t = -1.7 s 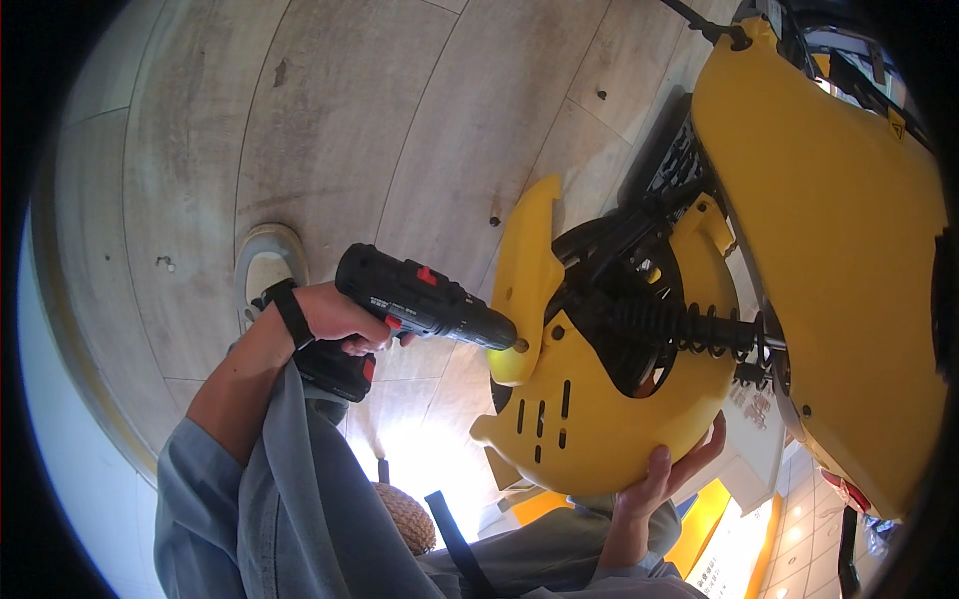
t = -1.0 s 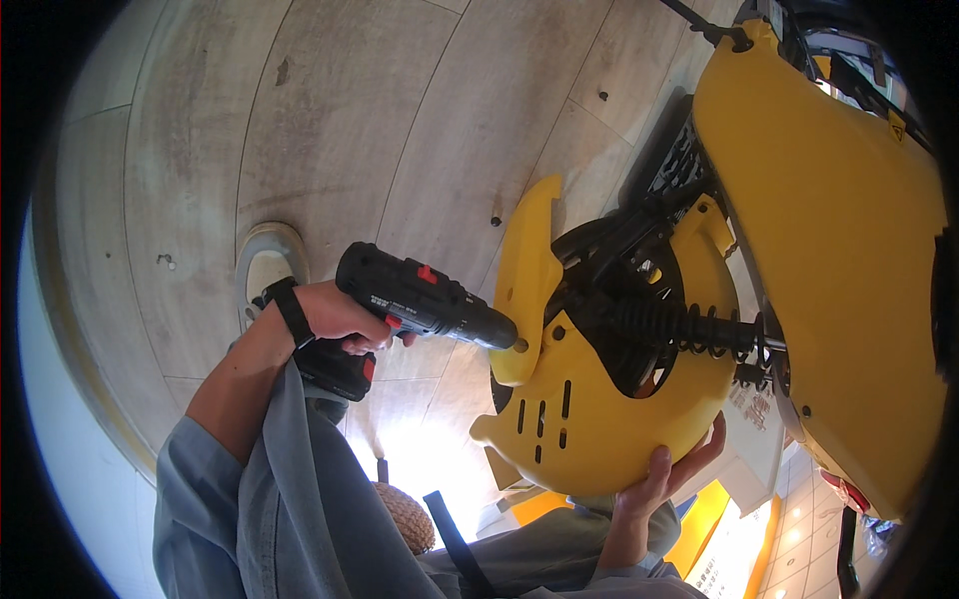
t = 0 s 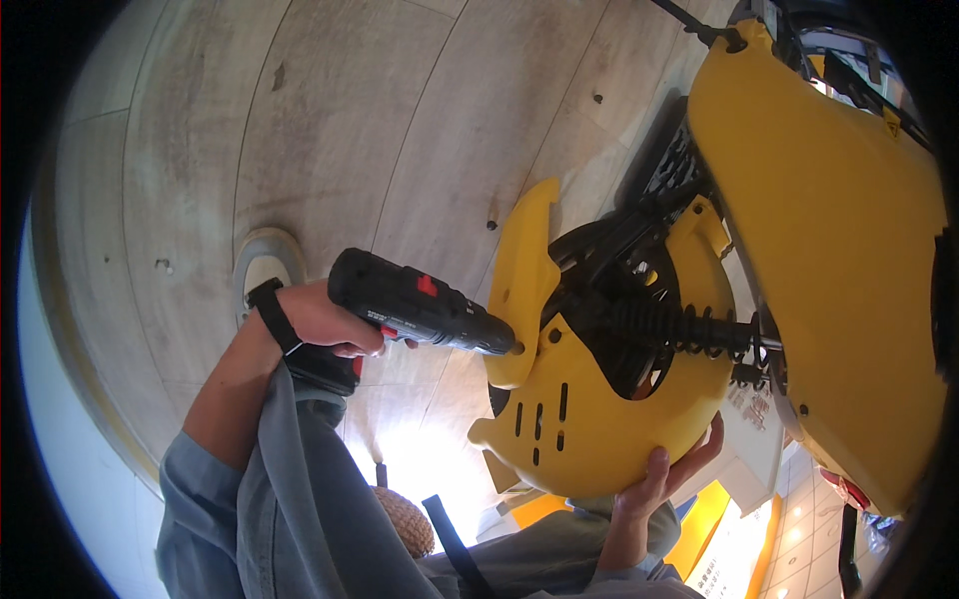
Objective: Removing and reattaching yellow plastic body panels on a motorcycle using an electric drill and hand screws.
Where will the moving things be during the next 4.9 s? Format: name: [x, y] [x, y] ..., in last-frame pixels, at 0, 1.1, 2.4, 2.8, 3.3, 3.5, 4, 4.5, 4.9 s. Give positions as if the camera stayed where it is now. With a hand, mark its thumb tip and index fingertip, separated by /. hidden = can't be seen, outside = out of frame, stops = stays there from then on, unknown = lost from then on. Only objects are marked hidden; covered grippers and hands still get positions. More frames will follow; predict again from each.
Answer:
black cordless drill: [399, 301] [246, 169] [202, 149] [202, 149] [202, 149] [202, 149] [202, 149] [202, 149] [212, 146]
long yellow plastic side cover: [521, 282] [521, 282] [524, 279] [562, 243] [607, 244] [606, 247] [603, 261] [590, 258] [590, 258]
left hand: [375, 348]/[410, 332] [207, 203]/[221, 125] [558, 311]/[524, 311] [561, 334]/[540, 262] [563, 347]/[561, 252] [563, 352]/[561, 255] [569, 320]/[566, 250] [410, 260]/[416, 234] [180, 221]/[167, 154]

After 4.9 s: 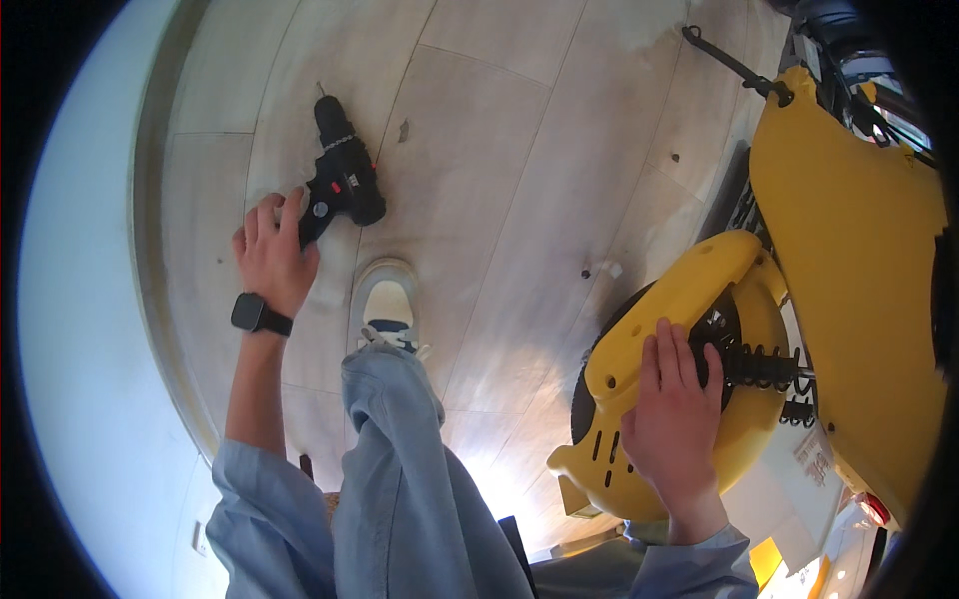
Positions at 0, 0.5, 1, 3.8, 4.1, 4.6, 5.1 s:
black cordless drill: [336, 186] [310, 204] [493, 313] [499, 343] stops
left hand: [303, 245]/[294, 187] [336, 241]/[324, 214] [470, 375]/[495, 356] [474, 398]/[495, 383] [476, 397]/[497, 384] [472, 395]/[492, 385] [469, 393]/[504, 384]

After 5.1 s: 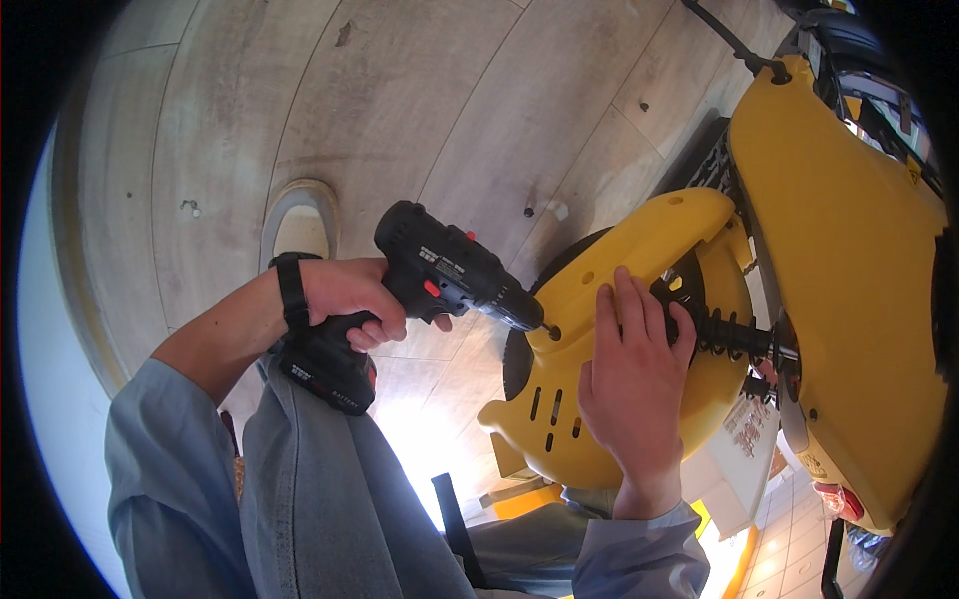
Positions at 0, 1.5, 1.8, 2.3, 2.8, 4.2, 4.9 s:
black cordless drill: [432, 273] [300, 122] [300, 122] [300, 122] [300, 122] [305, 102] [416, 259]
left hand: [397, 340]/[437, 329] [377, 214]/[398, 164] [533, 350]/[537, 326] [542, 341]/[548, 328] [539, 340]/[548, 331] [347, 160]/[352, 102] [404, 318]/[420, 315]

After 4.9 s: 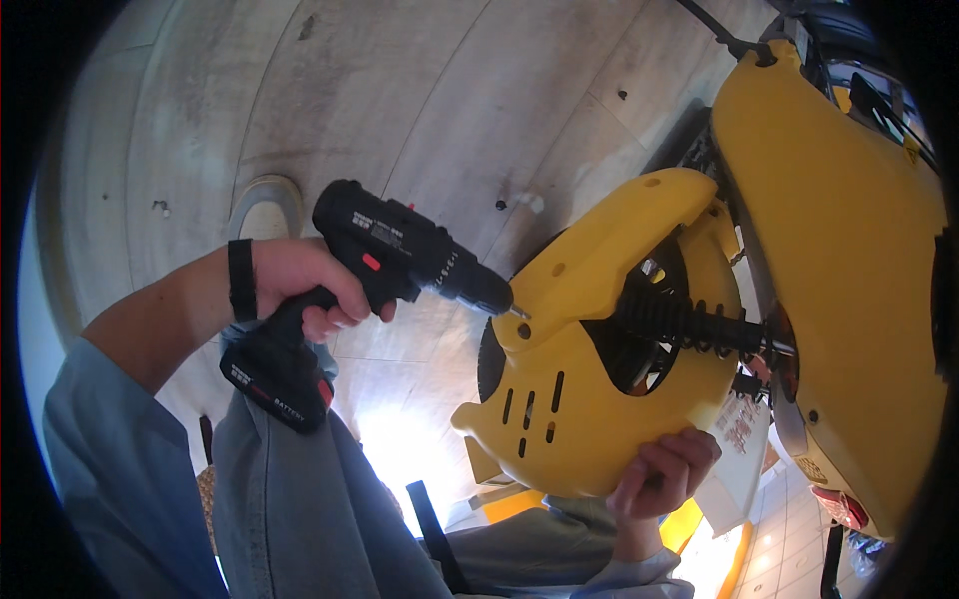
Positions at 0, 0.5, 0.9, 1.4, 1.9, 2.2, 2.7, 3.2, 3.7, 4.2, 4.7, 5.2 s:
black cordless drill: [378, 255] [389, 264] [387, 264] [388, 265] [387, 265] [383, 263] [387, 265] [310, 200] [187, 138] [182, 133] stops
long yellow plastic side cover: [596, 250] [596, 250] [596, 250] [596, 250] [596, 250] [596, 250] [596, 250] [596, 250] [596, 250] [596, 250] [457, 218] [380, 107]
left hand: [363, 315]/[382, 313] [373, 328]/[389, 324] [375, 328]/[388, 324] [378, 331]/[390, 324] [378, 328]/[383, 322] [374, 329]/[387, 324] [376, 330]/[398, 327] [299, 274]/[319, 241] [154, 170]/[173, 110] [262, 179]/[262, 137] [417, 221]/[417, 202] [324, 162]/[322, 157]
right hand: [641, 458]/[643, 452] [640, 459]/[643, 453] [641, 459]/[644, 453] [641, 458]/[648, 453] [640, 460]/[644, 453] [640, 459]/[643, 452] [641, 459]/[645, 451] [640, 459]/[645, 452] [639, 460]/[645, 453] [610, 482]/[614, 477] [348, 308]/[361, 312] [421, 258]/[424, 263]

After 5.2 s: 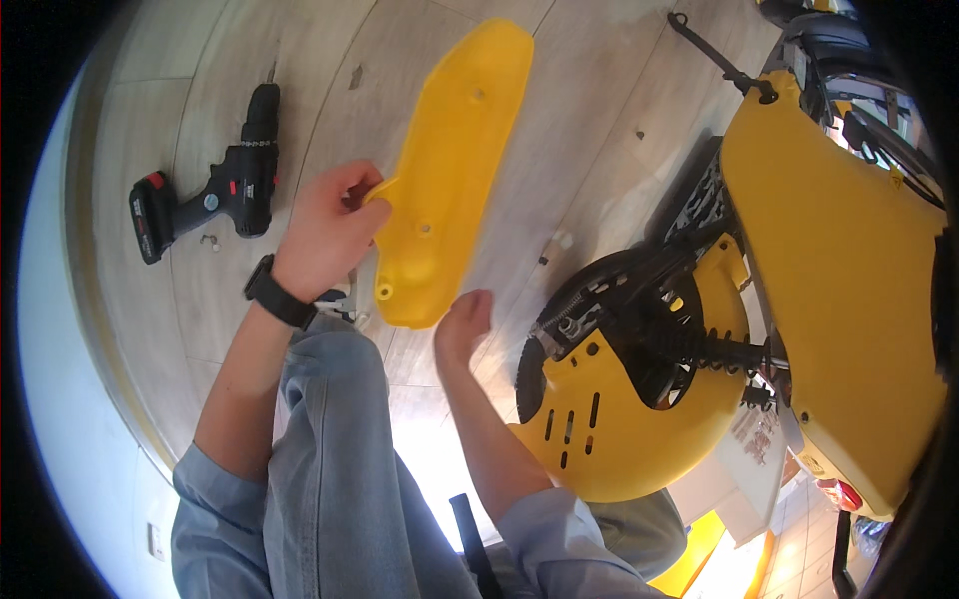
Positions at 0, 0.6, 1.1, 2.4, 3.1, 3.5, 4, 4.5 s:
long yellow plastic side cover: [450, 177] [375, 129] [383, 105] hidden outside [718, 588] [702, 571] [697, 583]
small dark screw: [640, 135] [640, 135] hidden outside outside outside outside outside
left hand: [378, 211]/[374, 205] [320, 220]/[318, 209] [290, 236]/[292, 213] unknown
right hand: [455, 292]/[457, 297] [528, 263]/[543, 260] [596, 132]/[619, 143] outside [720, 548]/[728, 544] [717, 524]/[716, 528] outside/[674, 594] outside/[657, 596]

